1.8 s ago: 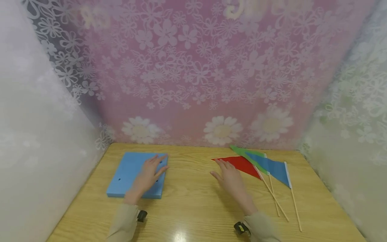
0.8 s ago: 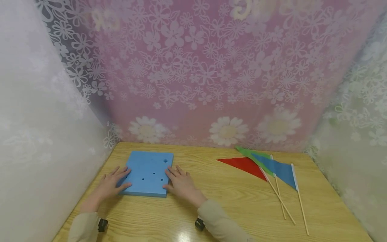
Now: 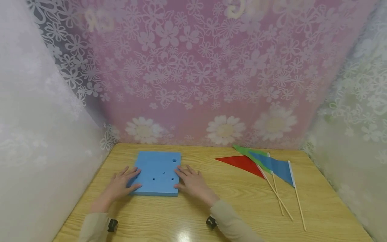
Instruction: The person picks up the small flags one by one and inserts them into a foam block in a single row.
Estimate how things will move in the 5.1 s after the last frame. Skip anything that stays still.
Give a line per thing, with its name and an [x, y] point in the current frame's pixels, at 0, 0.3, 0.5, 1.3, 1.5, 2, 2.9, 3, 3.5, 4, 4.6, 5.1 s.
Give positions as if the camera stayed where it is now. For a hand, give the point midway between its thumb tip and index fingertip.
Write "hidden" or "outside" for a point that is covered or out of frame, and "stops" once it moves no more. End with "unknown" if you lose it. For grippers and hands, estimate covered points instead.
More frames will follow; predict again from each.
blue foam block: [155, 173] [163, 173] [168, 172] [185, 173] [190, 173] [202, 175] [208, 178] stops
red flag on a stick: [260, 170] [260, 170] [260, 170] [260, 170] [260, 170] [260, 170] [260, 170] [260, 170] [260, 170] [260, 170] [256, 168] [256, 159]
left hand: [145, 177] [152, 177] [156, 178] [172, 179] [178, 180] [189, 181] [196, 183] stops
right hand: [178, 177] [186, 177] [191, 176] [209, 177] [215, 178] [227, 180] [234, 183] [235, 182] [268, 168] [272, 180] [269, 181] [263, 173]

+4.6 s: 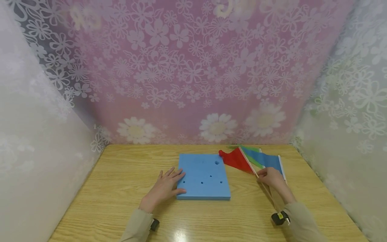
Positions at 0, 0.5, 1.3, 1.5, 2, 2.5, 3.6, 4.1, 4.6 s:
red flag on a stick: [248, 163] [248, 155] [223, 138] [213, 135] [193, 132] [184, 136] [180, 144] stops
right hand: [261, 176] [255, 168] [227, 151] [216, 149] [196, 146] [188, 150] [185, 158] [185, 159] [206, 155]

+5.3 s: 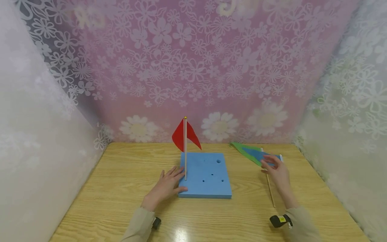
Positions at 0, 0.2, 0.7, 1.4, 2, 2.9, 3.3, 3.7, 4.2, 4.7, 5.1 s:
green flag on a stick: [259, 163] [259, 163] [262, 164] [261, 163] [259, 151] [247, 135] [228, 129] [214, 129] [206, 134] [205, 141] [205, 141]
right hand: [265, 158] [271, 164] [272, 178] [270, 179] [263, 169] [249, 155] [229, 151] [215, 151] [208, 156] [207, 162] [207, 163]

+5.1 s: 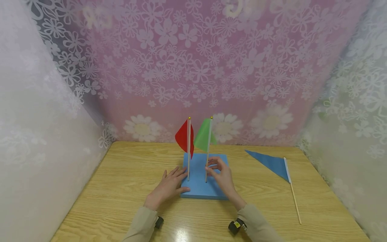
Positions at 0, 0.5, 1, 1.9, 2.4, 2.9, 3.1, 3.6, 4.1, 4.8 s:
blue flag on a stick: [285, 172] [285, 172] [285, 172] [285, 172] [284, 172] [280, 170] [277, 163] [256, 149] [243, 135] [231, 138]
right hand: [210, 164] [212, 163] [226, 160] [290, 174] [295, 190] [291, 187] [286, 181] [262, 165] [245, 153] [233, 156]

